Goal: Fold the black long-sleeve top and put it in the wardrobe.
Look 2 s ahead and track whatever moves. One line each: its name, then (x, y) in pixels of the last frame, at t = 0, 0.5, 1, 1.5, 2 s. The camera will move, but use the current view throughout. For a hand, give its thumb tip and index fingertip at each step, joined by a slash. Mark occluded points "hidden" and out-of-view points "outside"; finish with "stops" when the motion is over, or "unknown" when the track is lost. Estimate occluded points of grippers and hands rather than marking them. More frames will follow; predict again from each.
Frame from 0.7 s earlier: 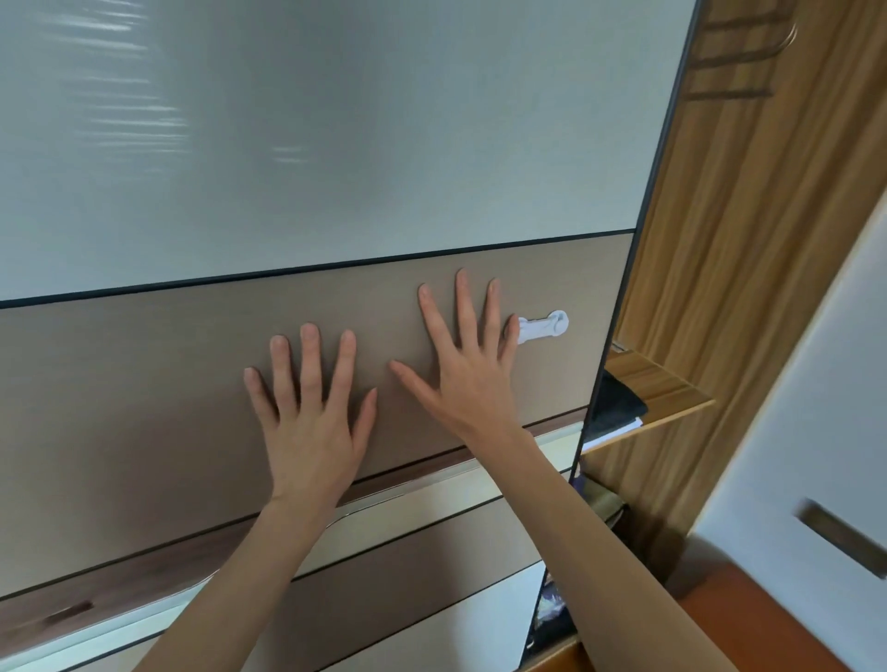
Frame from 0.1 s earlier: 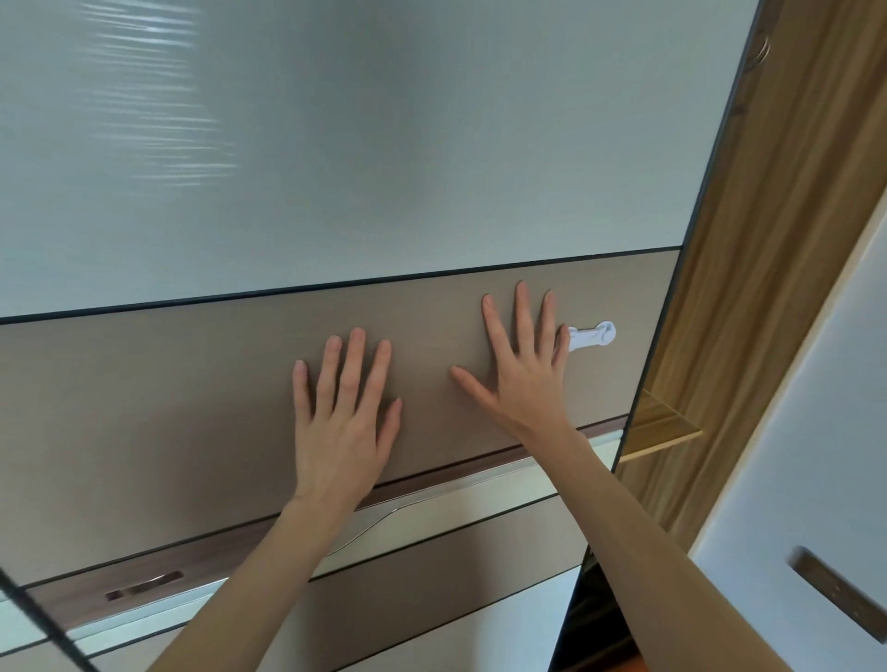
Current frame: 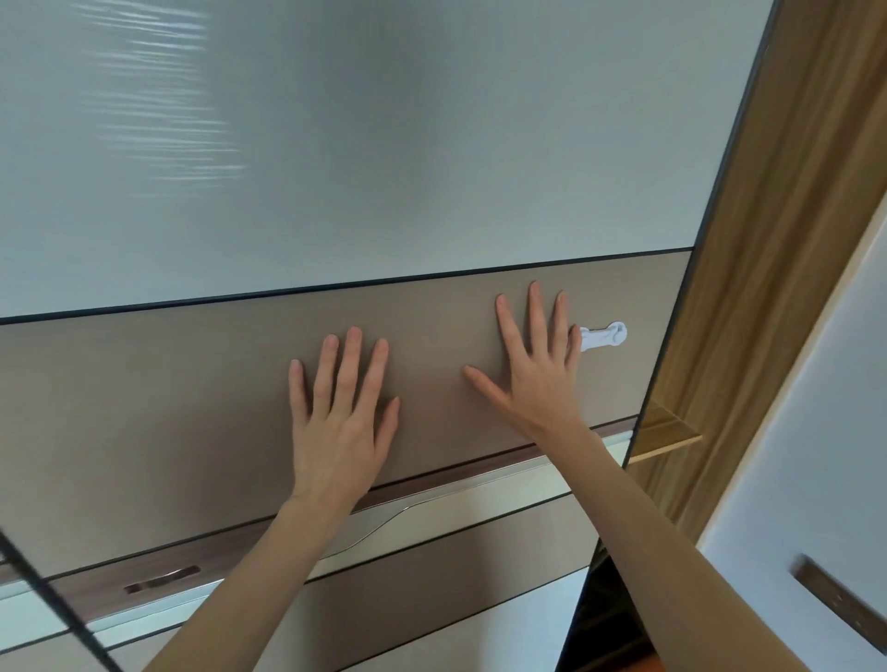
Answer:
white and brown sliding wardrobe door: (353, 319) (468, 309) (545, 301) (572, 299) (605, 295)
left hand: (386, 394)/(370, 343) (422, 384)/(402, 333) (478, 371)/(464, 323) (515, 368)/(506, 321) (542, 367)/(535, 319)
right hand: (471, 366)/(505, 301) (493, 374)/(516, 308) (529, 371)/(552, 310) (563, 363)/(589, 305) (593, 356)/(613, 302)

